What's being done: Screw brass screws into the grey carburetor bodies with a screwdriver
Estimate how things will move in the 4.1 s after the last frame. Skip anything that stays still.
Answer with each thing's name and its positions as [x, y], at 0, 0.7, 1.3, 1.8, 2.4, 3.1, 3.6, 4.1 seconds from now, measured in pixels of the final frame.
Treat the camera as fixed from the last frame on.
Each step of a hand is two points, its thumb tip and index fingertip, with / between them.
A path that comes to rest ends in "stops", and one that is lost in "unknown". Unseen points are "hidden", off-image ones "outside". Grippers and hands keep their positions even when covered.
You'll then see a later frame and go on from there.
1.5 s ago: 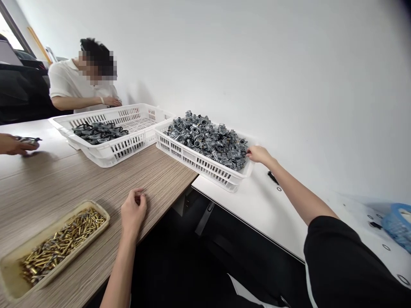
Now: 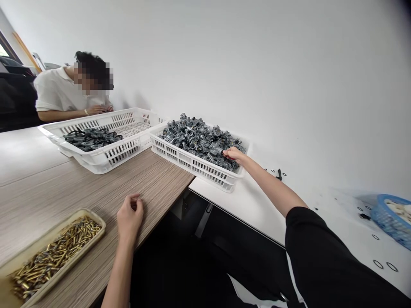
red-handled screwdriver: hidden [182, 169] [151, 188] stops
grey carburetor body: hidden [170, 166] [137, 192] stops
left hand: [141, 200]/[140, 196] [147, 201]/[148, 200] [46, 258]/[48, 251] [77, 225]/[84, 219] [82, 222]/[84, 221] [90, 221]/[91, 223] [90, 219]/[94, 219] [119, 204]/[119, 203]

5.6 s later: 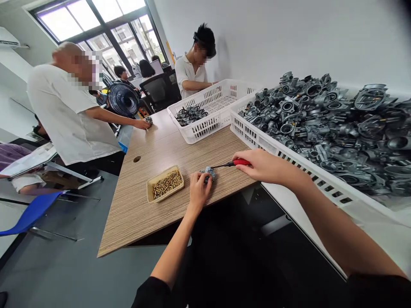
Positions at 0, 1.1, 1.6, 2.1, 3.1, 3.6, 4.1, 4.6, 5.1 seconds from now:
red-handled screwdriver: [231, 163] [228, 169] [226, 174] [225, 177] [221, 172] stops
right hand: [237, 166]/[236, 167] [232, 171]/[233, 171] [231, 178]/[235, 179] [235, 181]/[231, 179] [227, 174]/[232, 170] stops

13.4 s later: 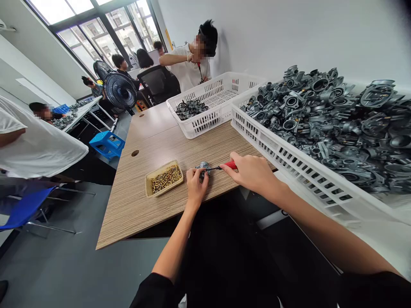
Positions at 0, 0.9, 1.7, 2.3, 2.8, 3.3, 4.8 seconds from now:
red-handled screwdriver: [222, 167] [222, 166] [221, 168] [227, 158] [222, 162] [221, 171] hidden
left hand: [206, 173]/[206, 169] [205, 173]/[206, 169] [204, 173]/[205, 169] [204, 172]/[203, 168] [195, 172]/[196, 165] [203, 175]/[205, 165] [201, 174]/[205, 172]
right hand: [222, 164]/[235, 166] [225, 164]/[235, 166] [228, 168]/[227, 164] [230, 154]/[240, 155] [227, 158]/[235, 163] [217, 175]/[224, 176] unknown

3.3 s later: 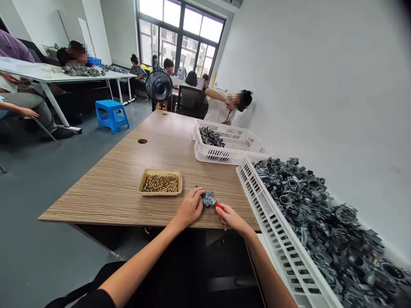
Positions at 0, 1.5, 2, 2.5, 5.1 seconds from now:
red-handled screwdriver: [218, 206] outside outside outside hidden
left hand: [200, 200]/[207, 193] [199, 198]/[202, 198] [200, 200]/[203, 200] stops
right hand: [214, 208]/[216, 212] outside outside outside unknown

